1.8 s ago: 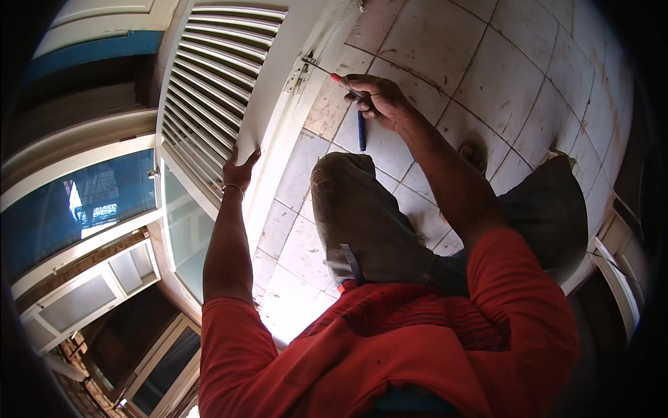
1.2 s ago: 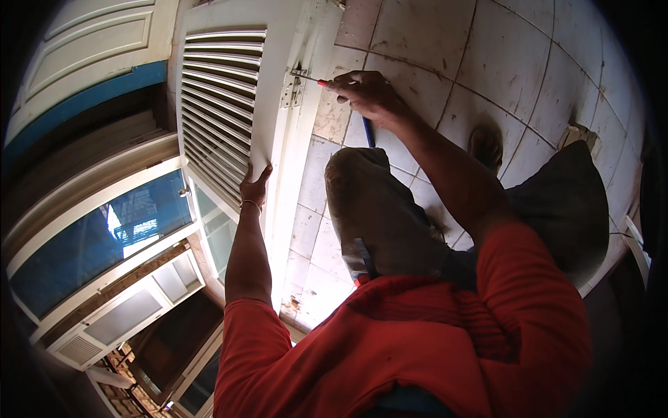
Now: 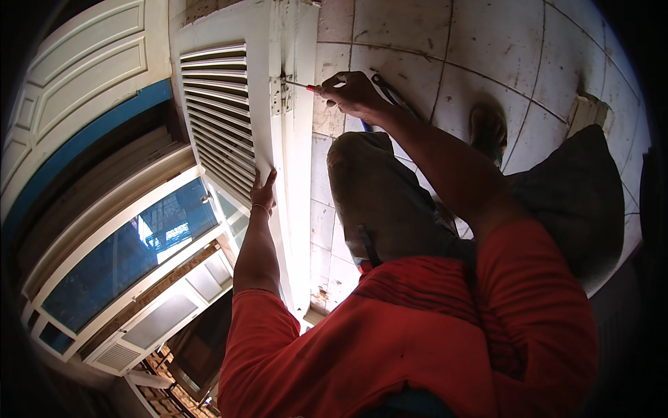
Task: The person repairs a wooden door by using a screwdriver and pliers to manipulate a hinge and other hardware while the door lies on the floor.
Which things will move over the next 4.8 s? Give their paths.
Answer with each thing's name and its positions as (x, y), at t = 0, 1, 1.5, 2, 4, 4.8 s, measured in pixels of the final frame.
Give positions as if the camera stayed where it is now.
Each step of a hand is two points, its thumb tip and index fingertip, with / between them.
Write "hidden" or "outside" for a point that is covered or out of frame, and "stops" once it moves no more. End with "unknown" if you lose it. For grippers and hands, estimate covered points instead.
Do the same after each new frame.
left hand: (277, 172)/(259, 168) (275, 159)/(259, 156) (288, 82)/(290, 80) (289, 86)/(291, 82) stops
right hand: (313, 91)/(325, 94) (314, 97)/(323, 96) (307, 95)/(316, 100) (308, 101)/(317, 104) (307, 94)/(311, 85) (310, 95)/(314, 92)

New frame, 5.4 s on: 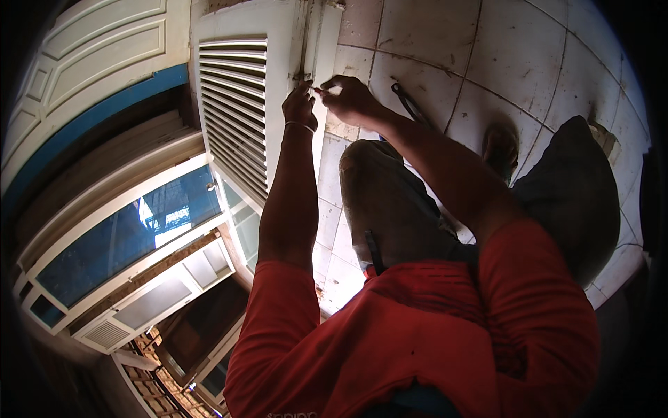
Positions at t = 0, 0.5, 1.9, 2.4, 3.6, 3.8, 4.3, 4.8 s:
right hand: (323, 101)/(323, 96) (327, 91)/(328, 94) (331, 95)/(334, 93) (329, 91)/(327, 92) (327, 103)/(341, 89) (329, 90)/(332, 96) stops

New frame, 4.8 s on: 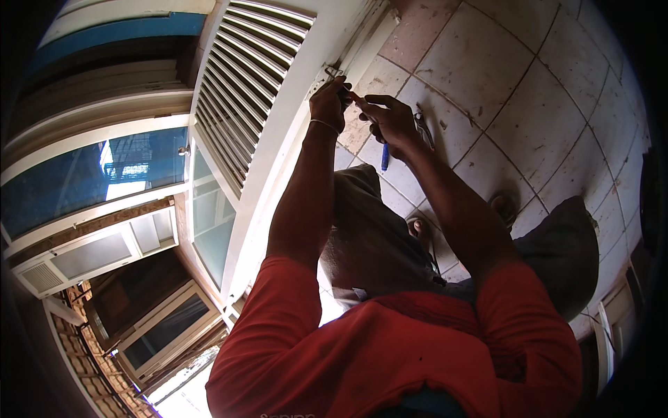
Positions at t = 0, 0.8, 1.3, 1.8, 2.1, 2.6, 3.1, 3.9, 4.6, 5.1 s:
right hand: (361, 103)/(365, 101) (361, 102)/(364, 97) (361, 102)/(372, 96) (371, 95)/(367, 100) (366, 102)/(368, 98) (373, 100)/(367, 102) (371, 103)/(377, 96) (370, 98)/(373, 103) (377, 100)/(370, 108) (367, 109)/(371, 95)

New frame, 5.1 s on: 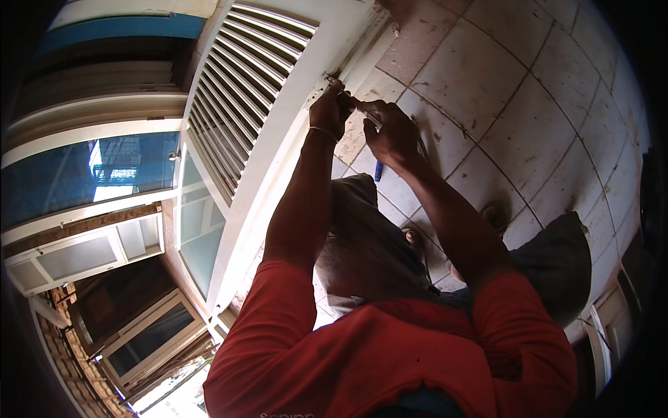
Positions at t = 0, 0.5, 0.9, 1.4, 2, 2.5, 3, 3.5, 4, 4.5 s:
red-collared screwdriver: (356, 103) (359, 106) (358, 104) (354, 104) (358, 101) (380, 76) (370, 59) stops
left hand: (337, 84)/(343, 88) (342, 85)/(343, 90) (339, 85)/(343, 87) (337, 83)/(342, 87) (338, 82)/(344, 84) (347, 79)/(354, 82) (292, 113)/(268, 108) stops
right hand: (367, 119)/(370, 105) (374, 111)/(371, 110) (368, 120)/(375, 114) (363, 119)/(360, 107) (367, 112)/(369, 106) (412, 67)/(421, 61) (394, 40)/(394, 40) (392, 43)/(401, 42) (385, 42)/(384, 43) (392, 44)/(402, 44)

